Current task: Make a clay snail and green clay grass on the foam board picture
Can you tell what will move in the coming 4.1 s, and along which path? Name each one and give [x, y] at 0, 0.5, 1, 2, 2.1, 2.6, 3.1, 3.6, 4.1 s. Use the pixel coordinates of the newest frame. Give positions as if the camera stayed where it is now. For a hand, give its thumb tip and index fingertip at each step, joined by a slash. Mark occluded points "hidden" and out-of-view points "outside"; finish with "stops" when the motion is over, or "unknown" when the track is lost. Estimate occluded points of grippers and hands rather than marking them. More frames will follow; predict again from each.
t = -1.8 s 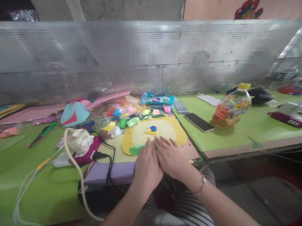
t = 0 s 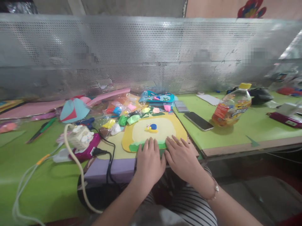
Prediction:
left hand: [162, 153]/[157, 141] [158, 154]/[156, 145] [157, 158]/[156, 146] [160, 155]/[161, 142] [161, 155]/[160, 142] [160, 155]/[159, 143] [160, 155]/[161, 142] [161, 156]/[162, 143] [155, 159]/[149, 146]
right hand: [167, 151]/[165, 141] [163, 151]/[156, 142] [162, 152]/[154, 143] [167, 153]/[160, 142] [165, 154]/[159, 142] [170, 153]/[163, 142] [172, 147]/[162, 138] [172, 152]/[162, 141] [161, 153]/[153, 144]

